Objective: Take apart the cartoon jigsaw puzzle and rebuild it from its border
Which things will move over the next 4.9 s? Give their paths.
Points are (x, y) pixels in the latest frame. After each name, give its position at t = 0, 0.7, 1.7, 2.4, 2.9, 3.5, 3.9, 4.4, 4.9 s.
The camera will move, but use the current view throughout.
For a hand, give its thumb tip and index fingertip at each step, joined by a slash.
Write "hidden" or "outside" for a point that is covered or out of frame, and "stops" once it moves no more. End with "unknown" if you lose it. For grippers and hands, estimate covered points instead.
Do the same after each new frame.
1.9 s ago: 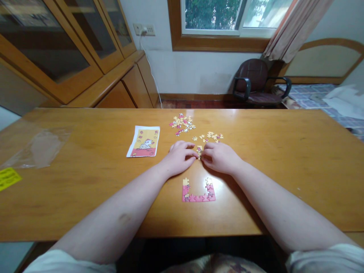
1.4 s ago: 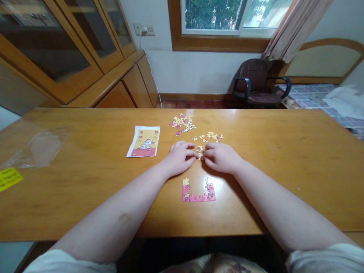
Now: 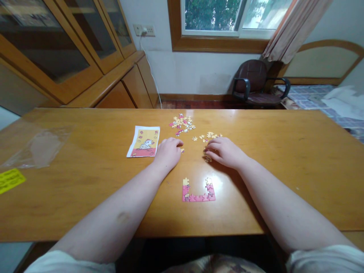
yellow puzzle piece: (195, 138) (195, 138) (188, 167) stops
yellow puzzle piece with red mark: hidden hidden (221, 136) (220, 139) (219, 141) (197, 158) (200, 156) (196, 158) (197, 157)
left hand: (176, 147)/(183, 146) (192, 154)/(194, 142) (188, 156)/(182, 160) (183, 152)/(184, 151) (184, 151)/(184, 151) (186, 151)/(187, 153) (188, 153)/(190, 155) (189, 153)/(190, 155) (185, 150)/(186, 152)
right hand: (207, 153)/(206, 153) (215, 137)/(213, 141) (230, 134)/(225, 133) (220, 144)/(219, 143) (220, 144)/(220, 143) (198, 161)/(200, 160) (206, 156)/(201, 155) (199, 159)/(197, 157) (205, 156)/(202, 158)

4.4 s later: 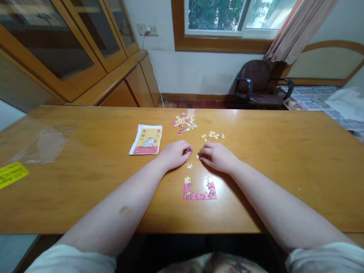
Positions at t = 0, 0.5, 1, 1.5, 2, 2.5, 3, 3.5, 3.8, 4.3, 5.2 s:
yellow puzzle piece with red mark: (198, 157) (199, 156) (199, 156) (197, 158) (189, 156) stops
yellow and red edge puzzle piece: hidden hidden hidden hidden (221, 136) (221, 136) (221, 137) (221, 138) (220, 138) (219, 141) (207, 175)
left hand: (190, 152)/(191, 154) (187, 149)/(188, 151) (186, 150)/(186, 150) (194, 159)/(197, 158) (190, 153)/(187, 157) (190, 150)/(187, 154) (190, 149)/(187, 154) (190, 149)/(188, 154) (201, 165)/(198, 167) (226, 235)/(220, 200) (229, 234)/(218, 198)
right hand: (200, 158)/(198, 156) (206, 155)/(203, 157) (207, 153)/(206, 159) (221, 135)/(220, 146) (238, 127)/(232, 137) (228, 135)/(222, 135) (223, 138)/(216, 134) (223, 138)/(220, 137) (222, 140)/(217, 138) (222, 142)/(219, 142) (210, 174)/(207, 177)

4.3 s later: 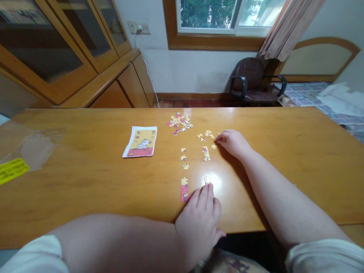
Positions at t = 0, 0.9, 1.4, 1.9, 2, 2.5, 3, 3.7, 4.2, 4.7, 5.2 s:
yellow and red edge puzzle piece: (216, 140) (205, 175) (204, 175) (205, 175) stops
left hand: (226, 235)/(218, 200) (229, 234)/(216, 198) (228, 229)/(216, 198) (227, 223)/(215, 197) (226, 222)/(215, 197) (224, 226)/(216, 197) (224, 226)/(216, 195) (226, 227)/(217, 192) stops
right hand: (219, 140)/(216, 141) (208, 174)/(204, 177) (208, 174)/(204, 176) (208, 175)/(208, 176) (208, 175)/(208, 176) (210, 174)/(209, 176) (209, 163)/(206, 164) (207, 160)/(203, 156) stops

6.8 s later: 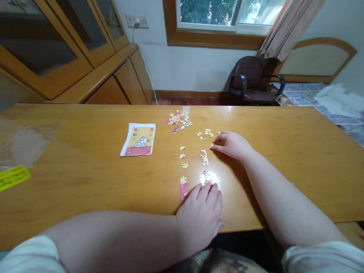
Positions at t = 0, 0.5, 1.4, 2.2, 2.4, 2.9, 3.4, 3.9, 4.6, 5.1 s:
yellow puzzle piece: (212, 134) (212, 134) (214, 136) (216, 139) (208, 151) (206, 168) (206, 170) (205, 167) (220, 138) hidden
left hand: (226, 223)/(220, 193) (226, 224)/(221, 194) (226, 224)/(220, 195) (225, 221)/(218, 190) (225, 218)/(217, 186) stops
right hand: (212, 146)/(215, 145) (216, 140)/(214, 140) (219, 135)/(214, 135) (217, 142)/(217, 138) (210, 151)/(210, 150) (206, 165)/(206, 165) (207, 166)/(206, 166) (208, 165)/(208, 165) (220, 133)/(220, 131) (212, 136)/(209, 134)

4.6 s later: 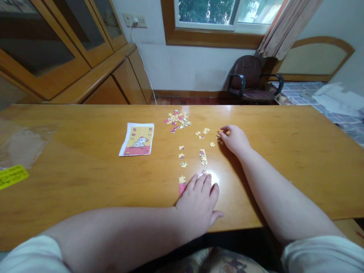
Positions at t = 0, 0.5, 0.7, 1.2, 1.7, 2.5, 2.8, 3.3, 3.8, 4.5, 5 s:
yellow puzzle piece: (208, 130) (209, 131) (210, 133) (209, 135) (210, 136) (209, 142) (206, 161) (205, 168) (210, 145) (221, 156) (221, 156)
right hand: (219, 133)/(219, 130) (211, 135)/(207, 133) (214, 133)/(209, 131) (212, 135)/(210, 136) (212, 134)/(211, 135) (210, 143)/(211, 141) (208, 162)/(206, 159) (206, 165)/(207, 160) (212, 147)/(211, 145) (221, 145)/(222, 146) (215, 147)/(211, 147)

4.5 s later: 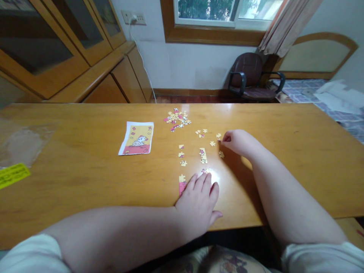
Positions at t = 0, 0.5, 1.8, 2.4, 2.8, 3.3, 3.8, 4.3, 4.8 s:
right hand: (222, 144)/(222, 145) (215, 146)/(212, 145) (225, 138)/(222, 139) (214, 134)/(212, 134) (215, 133)/(211, 133) (208, 137)/(205, 137) (205, 140)/(203, 138) stops

